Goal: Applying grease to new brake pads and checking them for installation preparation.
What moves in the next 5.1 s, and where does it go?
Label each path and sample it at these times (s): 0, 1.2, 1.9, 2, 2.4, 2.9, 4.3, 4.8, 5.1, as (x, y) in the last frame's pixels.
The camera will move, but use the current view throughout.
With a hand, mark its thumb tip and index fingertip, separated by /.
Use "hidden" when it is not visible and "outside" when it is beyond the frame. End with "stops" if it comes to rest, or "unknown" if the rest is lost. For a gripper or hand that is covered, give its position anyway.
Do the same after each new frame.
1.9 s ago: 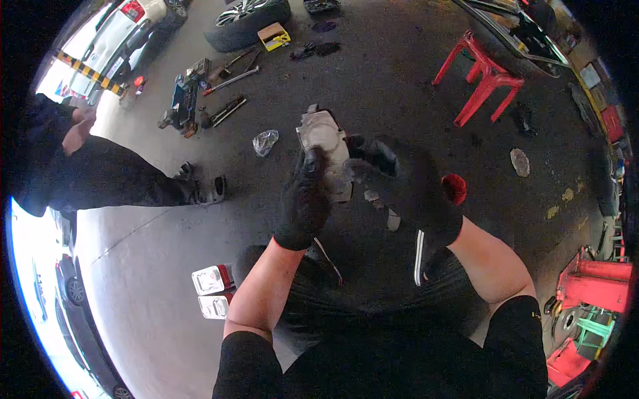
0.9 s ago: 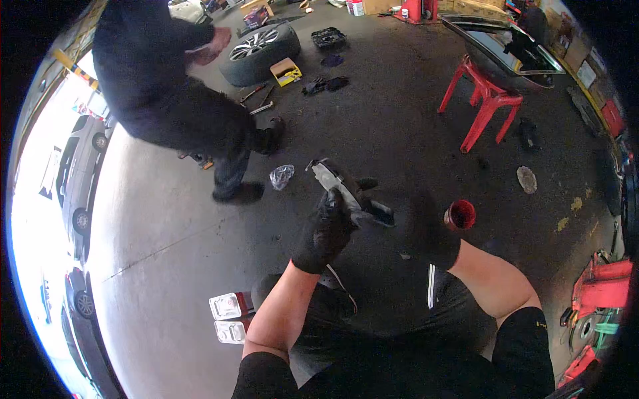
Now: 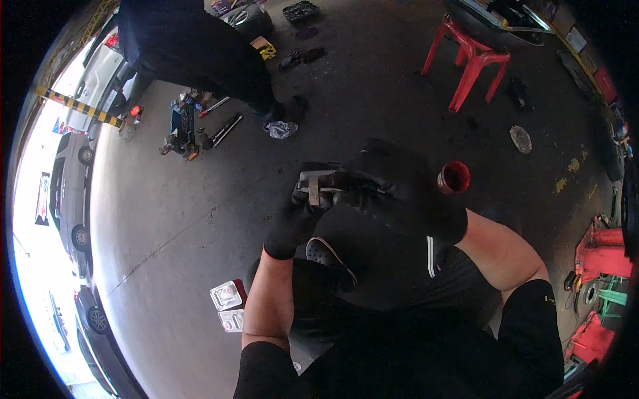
brake pad with silver shim: (319, 182) (337, 163) (332, 173) (337, 174) (333, 167) (341, 169) (356, 240) stops
left hand: (325, 195)/(329, 171) (348, 179)/(336, 139) (336, 180)/(338, 161) (342, 182)/(343, 165) (340, 171)/(347, 159) (336, 173)/(346, 161) (360, 252)/(353, 242) (407, 214)/(399, 202) (401, 211)/(394, 200)
right hand: (346, 195)/(345, 171) (356, 158)/(345, 144) (355, 152)/(344, 159) (353, 153)/(344, 160) (339, 166)/(349, 165) (348, 159)/(346, 154) (448, 135)/(446, 125) (456, 137)/(453, 134) (454, 133)/(451, 134)

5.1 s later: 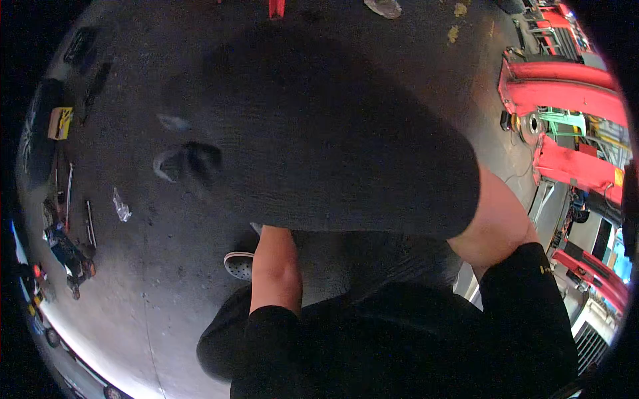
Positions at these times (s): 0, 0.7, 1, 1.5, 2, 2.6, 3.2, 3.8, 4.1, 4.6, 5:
black-backed brake pad: hidden hidden (139, 222) (173, 248) (175, 227) (190, 296) (162, 388) (155, 365) (154, 363) (164, 378) (131, 364)
copper-colored brake pad shim: hidden (417, 147) (417, 147) (417, 147) (414, 145) (400, 68) outside outside outside outside (157, 389)
left hand: (280, 166)/(266, 159) (202, 173)/(199, 160) (142, 219)/(135, 201) (164, 246)/(151, 231) (158, 225)/(155, 209) (173, 263)/(169, 238) (144, 336)/(140, 313) (149, 316)/(155, 299) (148, 316)/(145, 289) (178, 337)/(116, 290) (143, 326)/(111, 293)
right hand: (236, 155)/(239, 140) (100, 246)/(102, 234) (213, 35)/(209, 7) (404, 143)/(407, 140) (401, 145)/(402, 146) (376, 54)/(361, 38) (160, 319)/(128, 320) (132, 295)/(122, 280) (135, 296)/(129, 281) (138, 271)/(127, 269) (140, 254)/(135, 258)

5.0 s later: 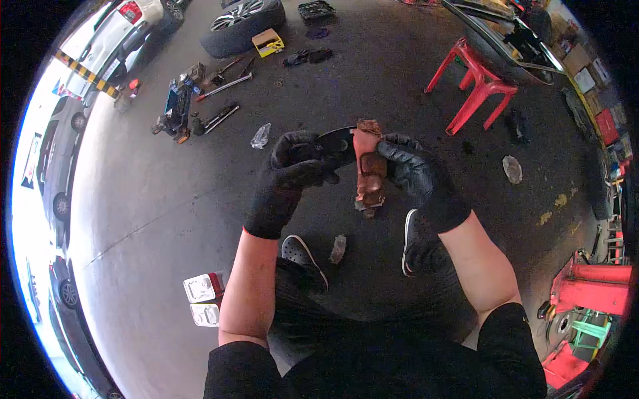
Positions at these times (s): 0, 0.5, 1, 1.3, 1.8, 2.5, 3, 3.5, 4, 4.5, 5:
black-backed brake pad: (327, 151) (322, 165) (316, 156) (331, 165) (342, 176) (343, 176) (345, 180) (347, 169) (353, 172) (344, 179) (348, 184)
copper-colored brake pad shim: (369, 164) (364, 169) (349, 183) (371, 165) (357, 178) (357, 177) (358, 179) (354, 177) (358, 179) (356, 175) (364, 181)
left hand: (316, 166)/(316, 135) (312, 166)/(316, 136) (295, 146)/(314, 126) (263, 142)/(333, 125) (283, 147)/(359, 142) (299, 147)/(368, 144) (307, 148)/(374, 149) (351, 175)/(356, 141) (361, 186)/(358, 153) (326, 171)/(340, 154) (335, 182)/(348, 156)
right hand: (388, 145)/(378, 143) (382, 150)/(374, 147) (368, 169)/(361, 164) (391, 143)/(382, 142) (377, 156)/(370, 153) (375, 159)/(371, 151) (376, 159)/(372, 154) (379, 158)/(374, 152) (379, 165)/(375, 159) (379, 165)/(390, 154) (372, 172)/(370, 166)

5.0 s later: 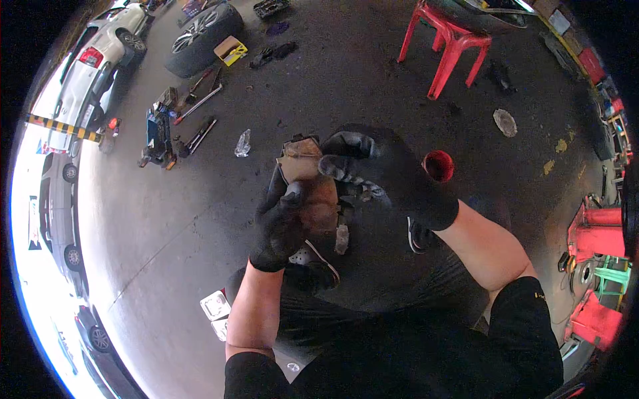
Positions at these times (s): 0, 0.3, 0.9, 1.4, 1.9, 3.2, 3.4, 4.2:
black-backed brake pad: (310, 185) (296, 176) (269, 180) (280, 171) (283, 186) (288, 167) (299, 173) (300, 179)
copper-colored brake pad shim: (310, 185) (296, 177) (268, 184) (278, 172) (280, 189) (288, 167) (299, 173) (309, 176)
left hand: (293, 187)/(306, 155) (273, 166)/(294, 145) (230, 179)/(263, 145) (249, 163)/(281, 136) (249, 167)/(277, 144) (281, 176)/(288, 146) (282, 178)/(304, 151) (282, 179)/(288, 139)
right hand: (327, 168)/(327, 161) (323, 147)/(320, 147) (305, 214)/(305, 200) (310, 211)/(308, 197) (309, 229)/(308, 201) (325, 198)/(331, 184) (324, 194)/(315, 138) (328, 203)/(303, 136)

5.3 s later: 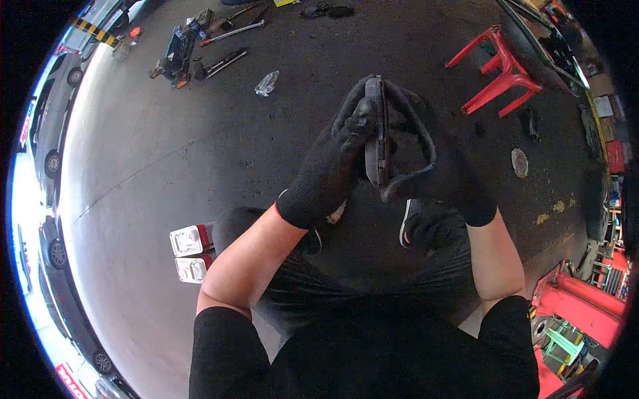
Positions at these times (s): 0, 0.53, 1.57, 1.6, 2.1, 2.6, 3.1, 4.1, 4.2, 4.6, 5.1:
black-backed brake pad: (375, 132) (371, 152) (361, 149) (361, 148) (376, 142) (368, 149) (367, 150) (362, 130) (360, 128) (347, 108) (351, 94)
copper-colored brake pad shim: (384, 132) (379, 152) (372, 146) (370, 145) (376, 145) (368, 149) (367, 150) (365, 130) (362, 127) (348, 104) (351, 94)
left hand: (368, 111)/(379, 95) (366, 118)/(385, 126) (377, 141)/(380, 127) (379, 141)/(379, 125) (332, 112)/(383, 116) (322, 101)/(393, 101) (336, 100)/(390, 104) (318, 98)/(369, 100) (312, 96)/(367, 93) (302, 102)/(343, 75) (358, 132)/(339, 72)
right hand: (386, 196)/(390, 91) (381, 140)/(376, 122) (372, 157)/(374, 121) (371, 159)/(375, 116) (412, 125)/(418, 86) (402, 142)/(404, 122) (402, 139)/(387, 126) (404, 117)/(399, 95) (395, 129)/(393, 102) (376, 153)/(400, 101) (413, 140)/(423, 93)

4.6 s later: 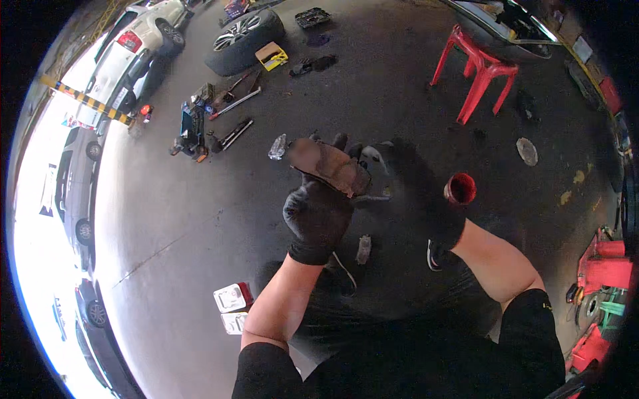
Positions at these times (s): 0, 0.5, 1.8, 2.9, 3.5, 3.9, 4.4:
black-backed brake pad: (329, 170) (327, 159) (302, 164) (297, 170) (301, 170) stops
copper-colored brake pad shim: (329, 167) (327, 159) (302, 159) (298, 163) (302, 164) stops
red grease tub: (459, 190) (459, 190) (461, 190) (399, 241) stops
left hand: (293, 174)/(318, 144) (339, 188)/(316, 142) (277, 164)/(305, 146) (273, 175)/(292, 152) (260, 172)/(286, 149) (262, 165)/(287, 145) (313, 168)/(300, 151)
right hand: (362, 199)/(368, 150) (387, 180)/(380, 140) (451, 196)/(448, 197) (415, 223)/(417, 220) (393, 237)/(391, 242) (386, 236)/(384, 240) (386, 237)/(386, 239)

